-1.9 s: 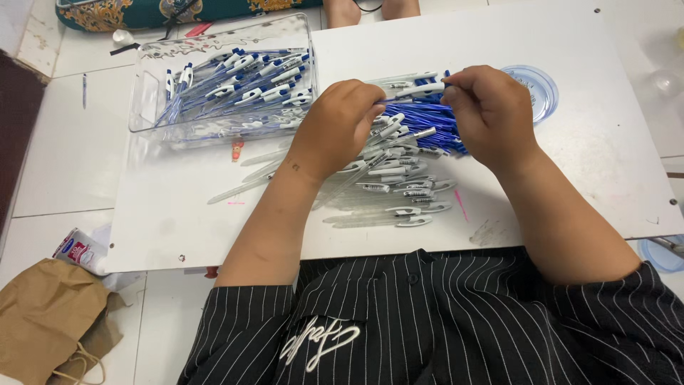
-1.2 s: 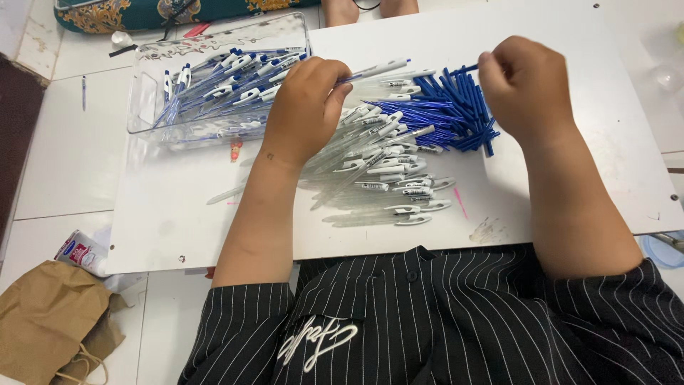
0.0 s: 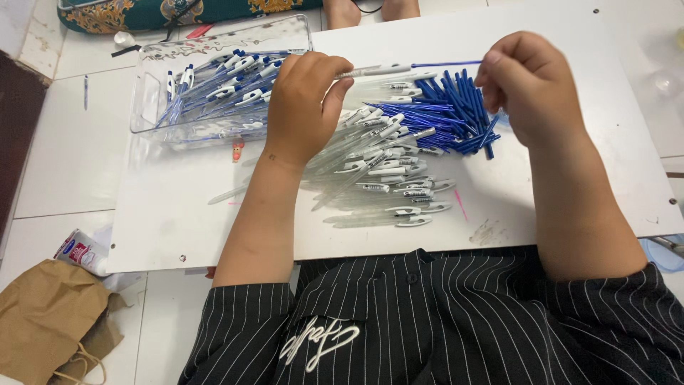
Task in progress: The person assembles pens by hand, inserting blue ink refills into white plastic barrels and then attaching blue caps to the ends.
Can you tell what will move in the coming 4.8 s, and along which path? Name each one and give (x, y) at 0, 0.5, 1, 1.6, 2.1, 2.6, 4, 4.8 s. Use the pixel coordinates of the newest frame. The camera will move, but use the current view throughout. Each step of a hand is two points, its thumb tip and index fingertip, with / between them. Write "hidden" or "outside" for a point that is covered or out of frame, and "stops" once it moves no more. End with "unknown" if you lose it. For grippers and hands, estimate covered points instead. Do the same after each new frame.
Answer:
clear pen barrel with white clip: (361, 72) (362, 71) (398, 108) (365, 122) hidden hidden hidden hidden
clear pen barrel with white clip: hidden hidden hidden hidden hidden hidden (388, 103) (355, 85)
left hand: (348, 77)/(350, 72) (347, 76)/(349, 73) (377, 93)/(390, 96) (357, 123)/(357, 119) (347, 100)/(333, 87) (302, 75)/(271, 123) (375, 109)/(382, 101) (342, 89)/(348, 85)
right hand: (489, 60)/(490, 70) (454, 94)/(453, 101) (438, 82)/(416, 117) (499, 59)/(504, 76) (506, 71)/(520, 79) (492, 73)/(530, 104) (431, 103)/(424, 112) (488, 88)/(478, 103)

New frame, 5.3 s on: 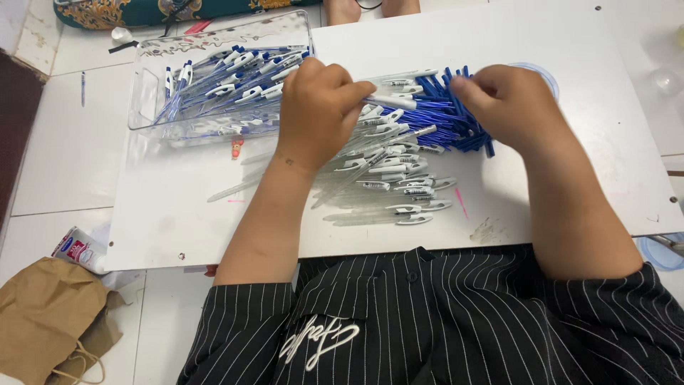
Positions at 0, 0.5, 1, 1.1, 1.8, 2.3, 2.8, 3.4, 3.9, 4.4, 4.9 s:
clear pen barrel with white clip: (376, 98) (392, 106) (342, 58) (347, 59) (372, 109) hidden hidden hidden hidden hidden hidden
clear pen barrel with white clip: hidden hidden hidden hidden hidden hidden hidden hidden (398, 129) (392, 101) (392, 99)
left hand: (352, 92)/(373, 91) (372, 82)/(390, 88) (338, 64)/(338, 44) (351, 69)/(352, 41) (361, 120)/(372, 110) (360, 137)/(357, 119) (288, 70)/(257, 119) (291, 77)/(260, 114) (402, 107)/(380, 117) (388, 112)/(382, 107) (387, 111)/(382, 105)
right hand: (458, 81)/(485, 112) (424, 94)/(418, 126) (458, 85)/(461, 97) (449, 98)/(450, 103) (449, 97)/(449, 94) (442, 105)/(452, 107) (439, 108)/(457, 120) (441, 101)/(454, 105) (404, 134)/(401, 127) (440, 97)/(440, 93) (442, 100)/(442, 101)

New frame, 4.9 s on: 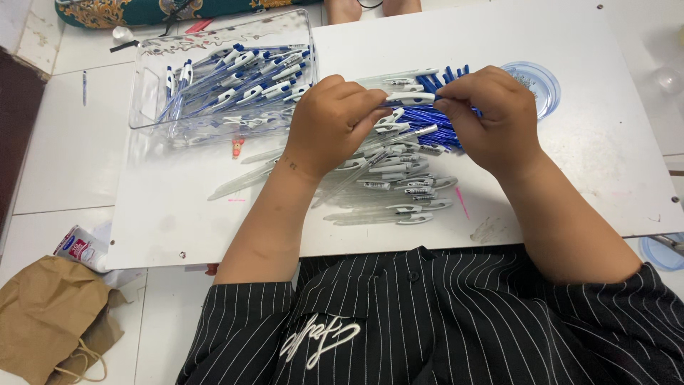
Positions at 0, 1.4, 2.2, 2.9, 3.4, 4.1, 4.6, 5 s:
clear pen barrel with white clip: (393, 98) (372, 87) (355, 78) (347, 82) (330, 66) (350, 87) (353, 81) (395, 108)
blue pen plunger: (438, 97) (446, 83) (504, 45) (492, 49) (485, 51) hidden hidden hidden
blue ink refill: hidden hidden (434, 58) (427, 58) (416, 35) (427, 79) hidden hidden
left hand: (388, 110)/(383, 105) (370, 94)/(364, 93) (357, 85)/(348, 87) (359, 90)/(350, 82) (337, 73)/(334, 77) (346, 93)/(344, 99) (355, 97)/(356, 70) (387, 107)/(387, 106)
right hand: (443, 99)/(443, 100) (479, 67)/(475, 104) (554, 11)/(534, 69) (525, 29)/(517, 65) (517, 34)/(506, 64) (467, 73)/(460, 102) (451, 91)/(461, 117) (446, 77)/(415, 108)

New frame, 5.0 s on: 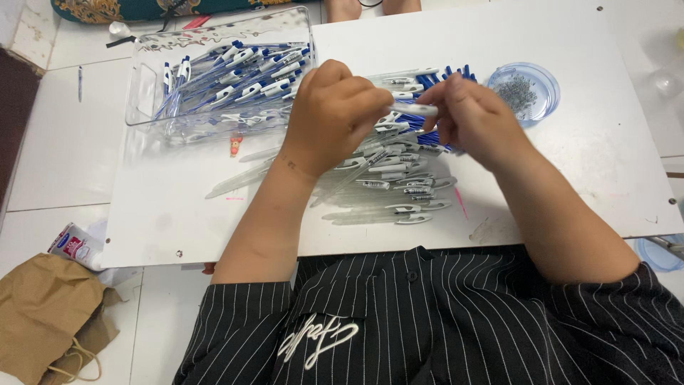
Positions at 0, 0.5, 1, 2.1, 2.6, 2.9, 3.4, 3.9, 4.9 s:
clear pen barrel with white clip: (398, 107) (400, 111) (362, 119) hidden hidden hidden hidden hidden hidden
clear pen barrel with white clip: hidden hidden hidden hidden hidden (306, 106) (357, 99) (404, 93) (361, 62)
blue pen plunger: hidden hidden hidden hidden hidden hidden hidden (454, 89) (480, 71)
blue ink refill: hidden hidden hidden hidden hidden hidden hidden (395, 93) (358, 62)
left hand: (390, 106)/(389, 105) (384, 96)/(393, 105) (366, 124)/(357, 125) (286, 69)/(268, 130) (267, 55)/(290, 58) (403, 162)/(415, 67) (437, 169)/(439, 87) (377, 95)/(389, 87) (339, 76)/(345, 70)
right hand: (448, 76)/(417, 107) (432, 88)/(427, 122) (524, 36)/(546, 73) (515, 38)/(510, 95) (467, 77)/(466, 76) (390, 153)/(389, 136) (411, 139)/(414, 144) (460, 91)/(458, 90) (498, 65)/(503, 86)

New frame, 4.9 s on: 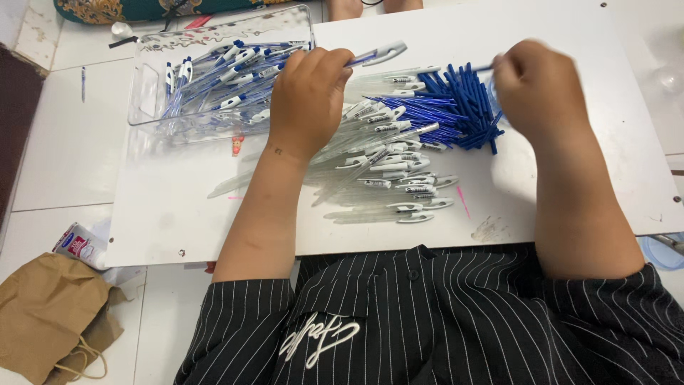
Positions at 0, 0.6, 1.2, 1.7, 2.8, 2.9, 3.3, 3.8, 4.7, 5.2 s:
clear pen barrel with white clip: (363, 59) (397, 93) (393, 93) (361, 67) (368, 85) (364, 94) (377, 128) hidden hidden hidden
blue ink refill: (360, 59) (395, 93) (421, 80) (441, 69) hidden hidden hidden hidden hidden hidden
left hand: (342, 73)/(348, 67) (375, 83)/(392, 79) (371, 82)/(393, 82) (340, 75)/(348, 70) (352, 83)/(366, 77) (349, 98)/(358, 86) (369, 141)/(375, 122) (370, 162)/(384, 126) (271, 68)/(255, 108) (283, 71)/(252, 105)
right hand: (503, 61)/(508, 82) (451, 71)/(430, 97) (437, 82)/(434, 114) (469, 69)/(476, 87) (460, 76)/(457, 104) (487, 61)/(484, 74) (523, 69)/(522, 75) (522, 91)/(517, 93) (513, 70)/(521, 80) (497, 75)/(509, 94)

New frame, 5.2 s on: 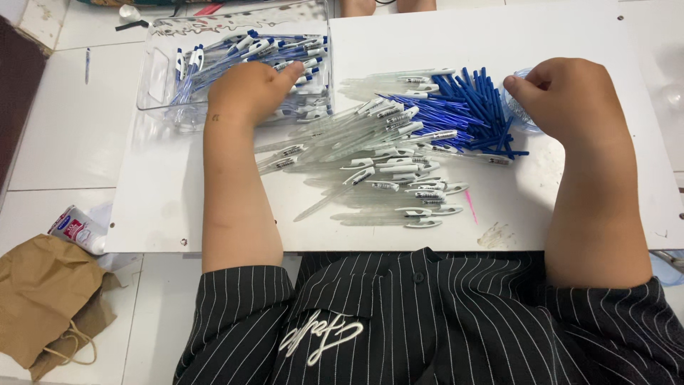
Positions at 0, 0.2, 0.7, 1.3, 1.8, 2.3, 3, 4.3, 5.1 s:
clear pen barrel with white clip: hidden (303, 65) (394, 105) (396, 103) (363, 78) (367, 74) (372, 81) (417, 121) hidden
blue pen plunger: hidden (336, 60) (437, 112) (443, 110) (494, 68) hidden hidden hidden hidden
blue ink refill: hidden hidden hidden hidden (430, 72) (421, 71) (485, 70) hidden hidden
left hand: (299, 62)/(265, 95) (301, 35)/(271, 81) (393, 85)/(376, 101) (392, 77)/(372, 102) (353, 60)/(334, 86) (362, 62)/(329, 89) (370, 70)/(339, 93) (435, 117)/(400, 115) (321, 133)/(308, 138)
right hand: (513, 81)/(522, 101) (513, 63)/(517, 62) (440, 117)/(442, 114) (461, 112)/(462, 139) (530, 72)/(509, 97) (519, 106)/(539, 117) (539, 80)/(528, 93) (436, 98)/(430, 133) (548, 80)/(537, 87)

